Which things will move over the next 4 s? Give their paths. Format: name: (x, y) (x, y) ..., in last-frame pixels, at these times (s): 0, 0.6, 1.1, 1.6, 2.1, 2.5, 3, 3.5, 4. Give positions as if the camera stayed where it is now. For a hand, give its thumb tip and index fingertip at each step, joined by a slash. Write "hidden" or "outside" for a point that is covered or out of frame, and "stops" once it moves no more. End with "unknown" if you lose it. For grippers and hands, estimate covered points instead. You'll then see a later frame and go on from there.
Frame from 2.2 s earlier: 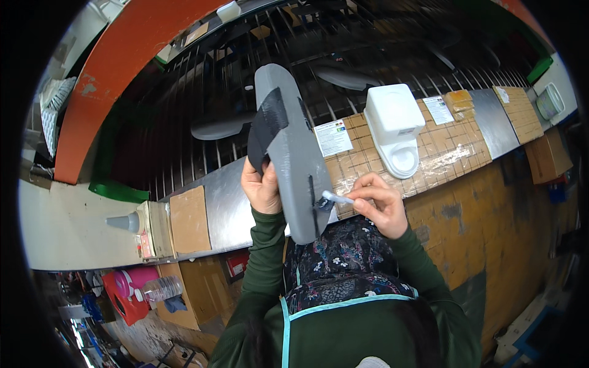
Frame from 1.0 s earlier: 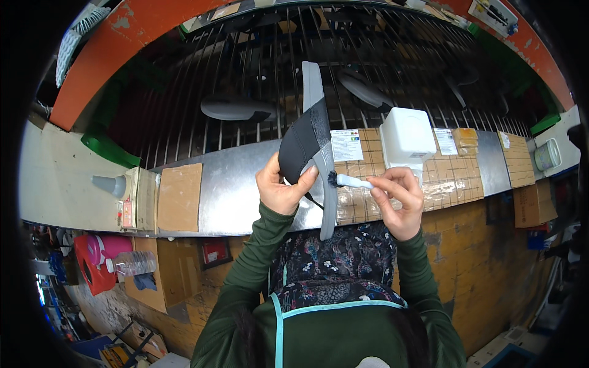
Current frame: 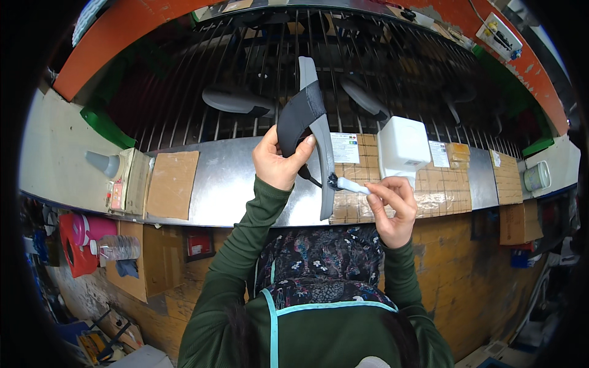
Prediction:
gray flip-flop with black strap: (313, 132) (311, 130) (317, 134) (321, 137) (317, 135) (290, 140) (279, 144) (286, 147) (276, 149)
white toothbrush with dark bristles: (357, 188) (360, 183) (358, 171) (353, 156) (347, 153) (339, 149) (322, 160) (306, 165) (304, 178)
left hand: (311, 140)/(302, 130) (307, 127)/(300, 124) (308, 120)/(304, 121) (308, 119)/(303, 126) (310, 119)/(305, 128) (275, 124)/(292, 119) (261, 171)/(268, 147) (268, 152)/(277, 141) (262, 176)/(269, 155)
right hand: (371, 194)/(369, 184) (370, 194)/(372, 181) (369, 181)/(372, 168) (367, 164)/(368, 150) (363, 158)/(360, 147) (353, 163)/(352, 148) (331, 177)/(328, 162) (320, 175)/(318, 161) (322, 176)/(318, 162)

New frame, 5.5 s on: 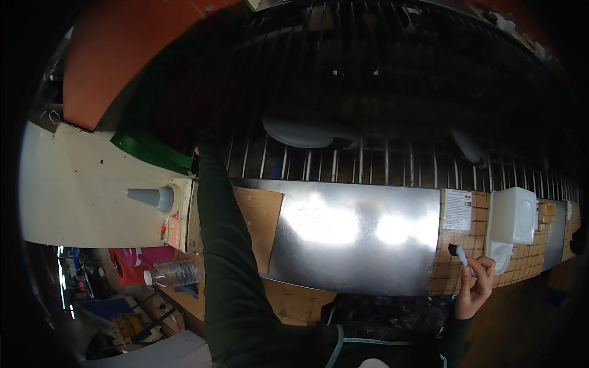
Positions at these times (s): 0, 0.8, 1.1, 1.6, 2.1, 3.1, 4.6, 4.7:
gray flip-flop with black strap: (308, 132) (314, 125) (366, 233) (362, 235) (363, 244) (448, 259) (442, 273) (443, 273)
white toothbrush with dark bristles: (465, 259) (444, 265) (438, 262) (498, 269) (501, 258) (487, 276) (503, 253) (503, 254)
left hand: (204, 114)/(210, 121) (292, 114)/(279, 101) (332, 274)/(360, 268) (328, 231)/(347, 221) (351, 280)/(355, 257) (413, 291)/(435, 240) (407, 324)/(436, 263) (407, 324)/(436, 262)
right hand: (464, 267)/(467, 259) (450, 273)/(453, 267) (446, 269)/(447, 262) (495, 281)/(497, 275) (505, 268)/(506, 265) (490, 284)/(498, 277) (508, 260)/(513, 253) (508, 260)/(513, 252)

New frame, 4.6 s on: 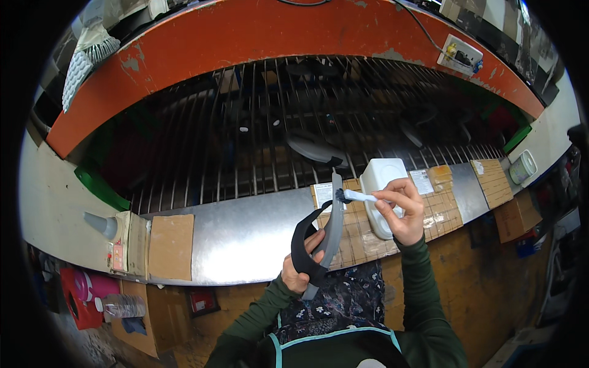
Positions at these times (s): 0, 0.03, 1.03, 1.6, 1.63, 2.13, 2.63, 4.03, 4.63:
gray flip-flop with black strap: (326, 236) (326, 236) (324, 234) (323, 229) (323, 228) (321, 223) (319, 220) (300, 225) (300, 219)
white toothbrush with dark bristles: (365, 197) (366, 198) (360, 206) (357, 211) (357, 211) (354, 217) (352, 226) (334, 222) (335, 235)
left hand: (302, 278)/(319, 233) (303, 278)/(318, 232) (300, 255)/(312, 224) (296, 242)/(313, 217) (296, 241)/(312, 216) (295, 232)/(314, 206) (291, 230)/(315, 199) (281, 233)/(291, 204) (282, 226)/(292, 197)
right hand: (376, 201)/(375, 193) (376, 201)/(375, 192) (371, 211)/(372, 201) (368, 215)/(369, 205) (368, 216)/(368, 205) (366, 220)/(365, 210) (364, 221)/(364, 211) (345, 231)/(345, 218) (347, 241)/(343, 228)

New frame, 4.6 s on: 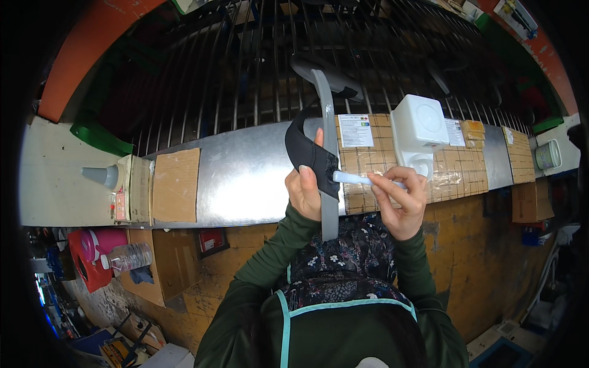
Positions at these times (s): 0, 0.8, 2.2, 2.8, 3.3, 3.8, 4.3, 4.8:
gray flip-flop with black strap: (322, 156) (332, 151) (322, 157) (322, 153) (317, 147) (314, 140) (317, 137) (328, 146)
white toothbrush with dark bristles: (362, 180) (372, 162) (374, 188) (375, 190) (374, 194) (376, 189) (381, 175) (381, 161)
left hand: (300, 164)/(314, 130) (317, 173)/(318, 127) (339, 224)/(315, 134) (337, 222)/(315, 126) (332, 214)/(303, 114) (331, 191)/(301, 106) (330, 166)/(295, 97) (332, 148)/(327, 125)
right hand: (374, 189)/(372, 173) (377, 179)/(375, 165) (392, 198)/(389, 182) (393, 193)/(387, 183) (392, 196)/(386, 184) (396, 192)/(390, 181) (397, 178)/(394, 166) (400, 163)/(396, 151)

